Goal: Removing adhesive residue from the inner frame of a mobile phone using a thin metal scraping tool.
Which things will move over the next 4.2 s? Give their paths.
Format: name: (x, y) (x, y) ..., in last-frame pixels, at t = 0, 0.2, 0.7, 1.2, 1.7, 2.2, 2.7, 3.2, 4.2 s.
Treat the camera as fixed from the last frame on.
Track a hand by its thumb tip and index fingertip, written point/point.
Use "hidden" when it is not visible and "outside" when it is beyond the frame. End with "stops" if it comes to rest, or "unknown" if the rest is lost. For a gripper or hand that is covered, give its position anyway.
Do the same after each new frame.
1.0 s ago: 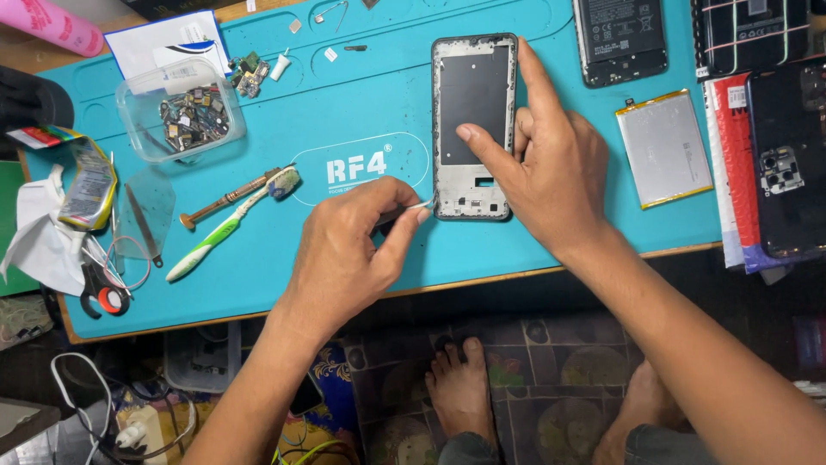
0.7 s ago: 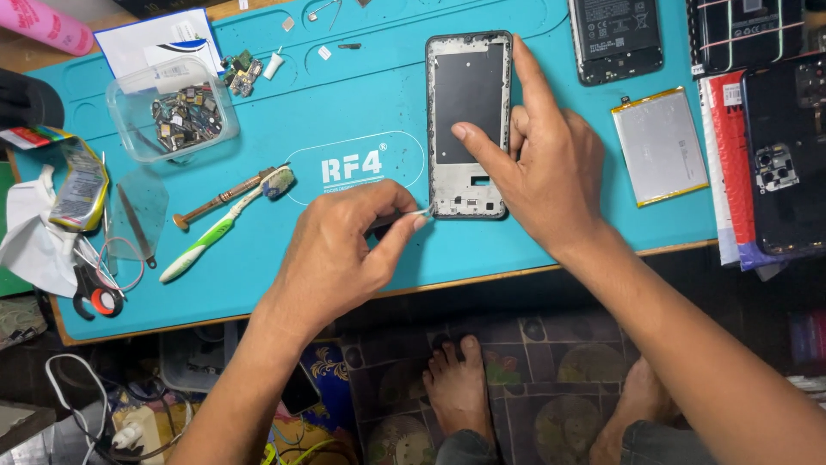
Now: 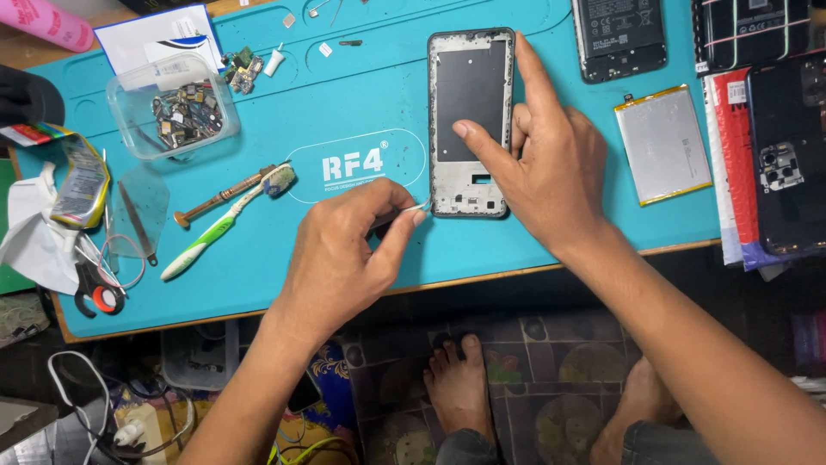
black and silver phone frame: (471, 123) (471, 123) (471, 122) (473, 124) (476, 126) (480, 125) (496, 117) (492, 115) (491, 112)
thin metal scraping tool: (399, 217) (400, 217) (402, 219) (399, 219) (401, 235) (405, 233) (404, 227) (402, 219) (396, 208)
left hand: (417, 213)/(408, 221) (419, 213)/(411, 221) (423, 216)/(412, 223) (419, 212)/(406, 223) (420, 227)/(408, 242) (426, 223)/(415, 240) (423, 212)/(414, 230) (421, 207)/(411, 224) (424, 196)/(408, 219)
right hand: (461, 123)/(523, 35) (460, 123)/(525, 34) (460, 123)/(522, 35) (465, 127)/(524, 36) (477, 130)/(523, 37) (477, 129)/(530, 35) (487, 124)/(562, 35) (487, 118)/(557, 31) (484, 118)/(555, 26)

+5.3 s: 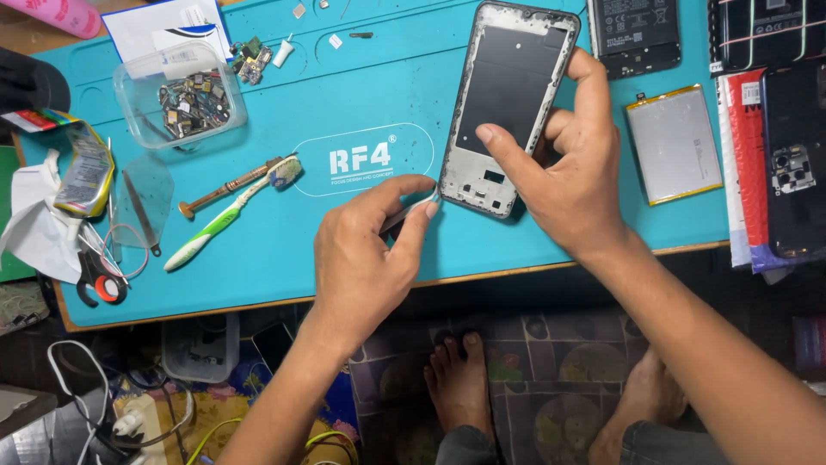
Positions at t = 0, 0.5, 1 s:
left hand: (430, 204)/(432, 187) (427, 191)/(432, 189) (424, 193)/(414, 213)

